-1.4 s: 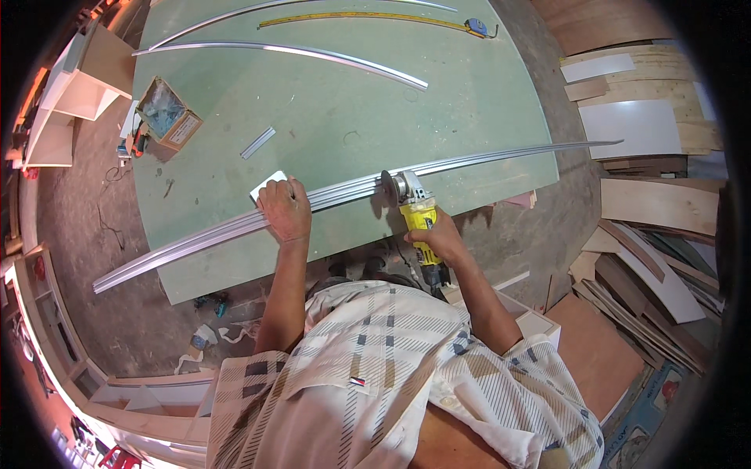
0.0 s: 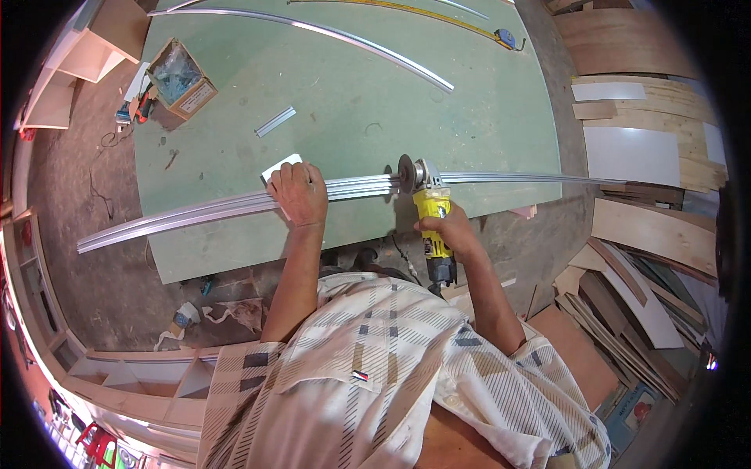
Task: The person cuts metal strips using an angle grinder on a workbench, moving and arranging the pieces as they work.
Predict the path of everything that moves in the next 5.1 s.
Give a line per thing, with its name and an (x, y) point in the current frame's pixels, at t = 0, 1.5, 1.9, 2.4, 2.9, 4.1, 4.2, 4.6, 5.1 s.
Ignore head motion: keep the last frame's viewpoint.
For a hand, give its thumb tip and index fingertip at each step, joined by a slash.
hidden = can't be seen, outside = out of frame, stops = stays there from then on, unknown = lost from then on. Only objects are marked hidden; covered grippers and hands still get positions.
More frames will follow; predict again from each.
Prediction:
yellow angle grinder: (433, 213) (434, 211) (434, 210) (450, 208) (478, 212) (521, 341) (518, 353) (499, 387) (483, 394)
wide grooved aluminium rail: (241, 205) (241, 204) (242, 202) (245, 204) (243, 202) (217, 205) stops
left hand: (308, 163)/(305, 172) (308, 160)/(306, 169) (308, 160)/(306, 168) (307, 159)/(308, 165) (309, 153)/(307, 160) (481, 358)/(475, 336) (479, 365)/(473, 345) (471, 400)/(464, 380) (457, 410)/(462, 388)
right hand: (420, 223)/(427, 208) (422, 223)/(428, 207) (422, 221)/(427, 207) (436, 217)/(441, 203) (467, 222)/(465, 206) (540, 334)/(532, 320) (533, 344)/(526, 331) (510, 380)/(505, 369) (489, 395)/(485, 383)

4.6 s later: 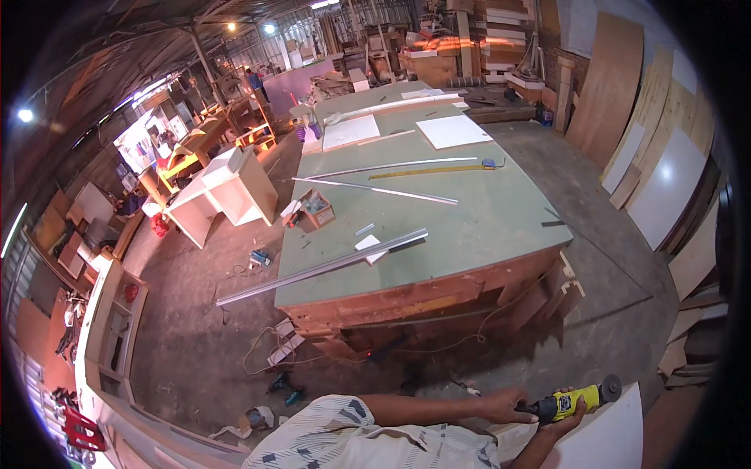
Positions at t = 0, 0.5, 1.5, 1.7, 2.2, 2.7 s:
yellow angle grinder: (569, 403) (562, 439) outside outside hidden hidden
wide grooved aluminium rail: (326, 266) (326, 266) (326, 266) (326, 266) (326, 273) (310, 278)
left hand: (532, 417)/(522, 405) (526, 460)/(531, 437) (374, 324)/(367, 326) (346, 296)/(339, 297) (322, 281)/(321, 266) (327, 280)/(327, 269)
right hand: (582, 394)/(573, 386) (571, 441)/(563, 429) outside outside (549, 404)/(560, 410) (444, 268)/(446, 262)

